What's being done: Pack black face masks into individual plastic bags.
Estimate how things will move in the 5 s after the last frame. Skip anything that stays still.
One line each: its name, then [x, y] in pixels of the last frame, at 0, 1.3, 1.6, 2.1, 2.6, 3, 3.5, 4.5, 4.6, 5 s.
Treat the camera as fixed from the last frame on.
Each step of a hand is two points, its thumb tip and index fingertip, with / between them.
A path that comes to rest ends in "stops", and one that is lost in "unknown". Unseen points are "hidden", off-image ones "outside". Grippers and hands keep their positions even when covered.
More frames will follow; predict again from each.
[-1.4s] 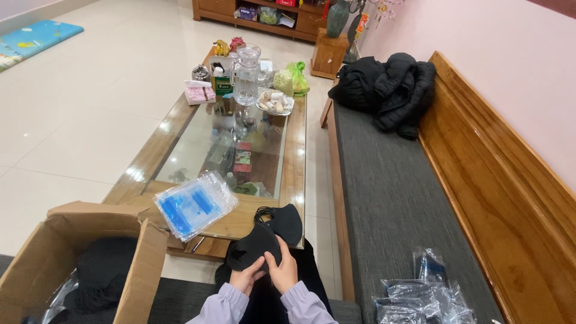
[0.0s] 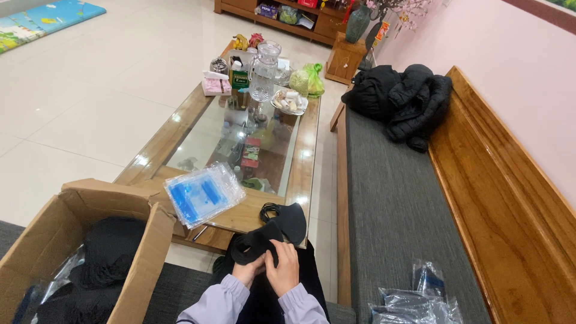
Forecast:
black face mask: [255, 248] [291, 218] [292, 217] [290, 215] [294, 217] [294, 217] [294, 217] [294, 217] [294, 217] hidden
black face mask: hidden hidden hidden hidden hidden [260, 243] [259, 248] [251, 240] [252, 240] [286, 216]
left hand: [267, 254]/[263, 244] [254, 249]/[247, 236] [256, 249]/[251, 238] [261, 249]/[255, 236] [263, 249]/[256, 238] [267, 255]/[261, 243] [269, 259]/[265, 246] [258, 250]/[252, 240] stops
right hand: [269, 251]/[270, 240] [297, 230]/[302, 229] [298, 231]/[306, 223] [296, 228]/[301, 221] [270, 244]/[276, 228] [274, 240]/[283, 218] [277, 233]/[276, 231] [268, 248]/[265, 242] [270, 246]/[268, 240] [291, 234]/[294, 231]

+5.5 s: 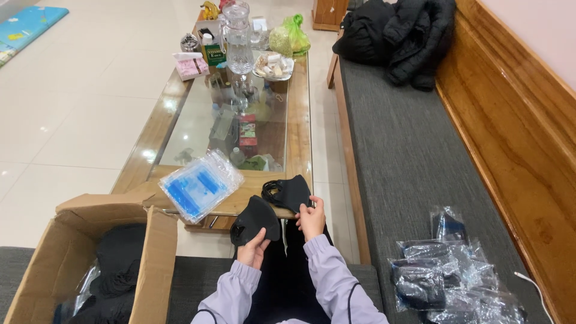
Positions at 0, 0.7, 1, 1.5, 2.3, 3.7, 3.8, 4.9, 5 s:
black face mask: hidden hidden hidden [262, 224] [258, 230] [289, 193] stops
right hand: [304, 206]/[309, 198] [303, 203]/[304, 196] [276, 216]/[281, 200] [276, 220]/[281, 199] [273, 218]/[273, 212] [296, 204]/[301, 201] [296, 205]/[305, 199] [278, 211]/[281, 200] [271, 218]/[277, 201]

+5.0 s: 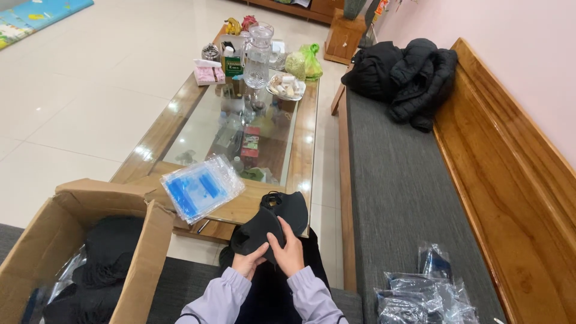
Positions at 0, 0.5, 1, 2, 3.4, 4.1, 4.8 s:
stack of black face masks: [258, 233] [260, 238] [258, 245] [252, 233] [253, 240] [254, 251] [269, 252]
black face mask: hidden [261, 237] [258, 245] [250, 239] [292, 215] stops
left hand: [268, 246]/[261, 233] [270, 251]/[266, 238] [272, 255]/[270, 242] [262, 245]/[255, 235] [259, 248]/[254, 238] [261, 260]/[262, 255] [278, 259]/[272, 249]
right hand: [271, 233]/[278, 217] [272, 237]/[281, 212] [276, 231]/[275, 216] [269, 242]/[266, 235] [303, 230]/[313, 227] [288, 220]/[297, 201] [292, 225]/[296, 205]

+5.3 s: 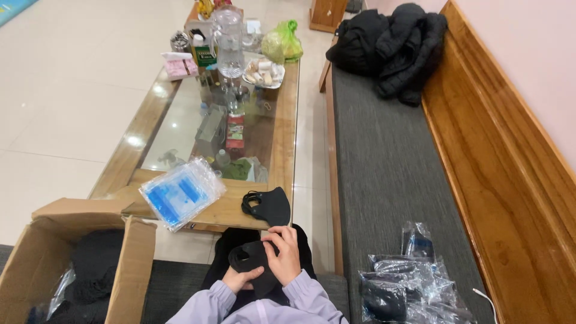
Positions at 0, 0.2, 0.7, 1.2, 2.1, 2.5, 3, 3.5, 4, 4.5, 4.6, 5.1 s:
stack of black face masks: [251, 261] [248, 256] [241, 255] [235, 253] [237, 248] [240, 247] [242, 254] [237, 253] stops
black face mask: [252, 260] [249, 255] [241, 257] [271, 205] [271, 204] [272, 209] [272, 209] [272, 209] [272, 209] hidden hidden hidden
black face mask: hidden hidden hidden hidden hidden [242, 245] [242, 254] [236, 254] [235, 249] [266, 207] [272, 207] [273, 211]
left hand: [262, 268]/[258, 258] [260, 266]/[255, 255] [256, 264]/[244, 254] [243, 260]/[235, 251] [243, 257]/[245, 251] [249, 255]/[245, 243] [252, 263]/[251, 250] [251, 262]/[248, 251] [250, 256]/[240, 246] [244, 258]/[238, 253] stops
right hand: [266, 241]/[262, 241] [262, 249]/[262, 236] [259, 257]/[258, 252] [277, 216]/[281, 213] [279, 215]/[289, 204] [257, 244]/[260, 227] [253, 240]/[252, 223] [247, 245]/[249, 241] [253, 255]/[253, 250] [275, 223]/[277, 219] [280, 220]/[283, 217] [282, 223]/[292, 213]

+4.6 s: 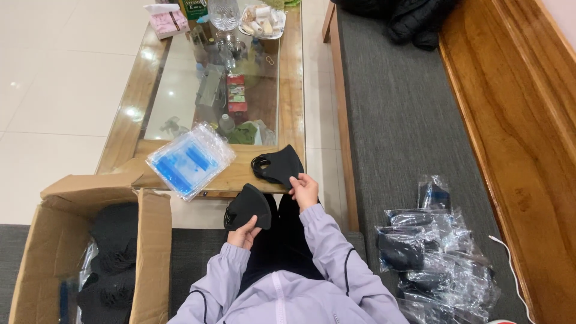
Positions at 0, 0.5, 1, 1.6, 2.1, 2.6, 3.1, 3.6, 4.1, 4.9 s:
black face mask: hidden hidden hidden [253, 207] [256, 215] [253, 216] [249, 211] [250, 207] [254, 203] [285, 163]
left hand: [257, 218]/[252, 214] [257, 219]/[251, 215] [259, 217]/[252, 211] [261, 218]/[253, 205] [270, 220]/[262, 214] [270, 222]/[263, 218] [267, 217]/[260, 211] [260, 216]/[253, 205] [261, 213]/[253, 204] [261, 211]/[252, 201]
right hand: [291, 179]/[293, 176] [293, 181]/[302, 171] [290, 181]/[292, 169] [266, 214]/[270, 194] [264, 205]/[266, 183] [264, 201]/[263, 199] [261, 213]/[259, 206] [265, 216]/[262, 211] [273, 193]/[268, 189] [296, 174]/[302, 169]

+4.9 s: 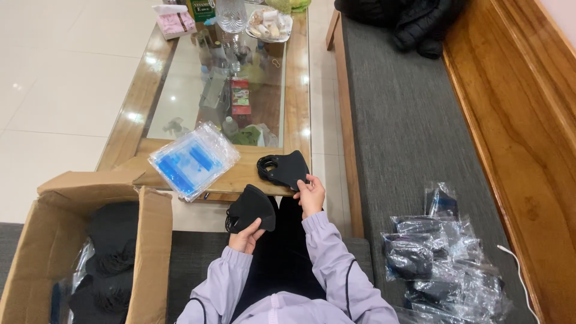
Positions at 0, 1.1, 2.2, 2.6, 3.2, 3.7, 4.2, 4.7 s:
stack of black face masks: [251, 210] [252, 210] [258, 215] [258, 221] [251, 216] [248, 210] stops
black face mask: hidden hidden [260, 214] [259, 220] [250, 219] [248, 211] [256, 207] [284, 173]
left hand: [262, 218]/[253, 208] [261, 220]/[253, 206] [267, 226]/[265, 214] [269, 229]/[268, 218] [266, 224]/[263, 214] [260, 221]/[252, 209] [260, 217]/[250, 212] [256, 221]/[252, 219]
right hand: [299, 181]/[304, 176] [282, 189]/[286, 171] [272, 213]/[271, 190] [270, 207]/[266, 195] [264, 218]/[259, 208] [264, 221]/[262, 214] [273, 202]/[272, 196] [291, 186]/[299, 181]

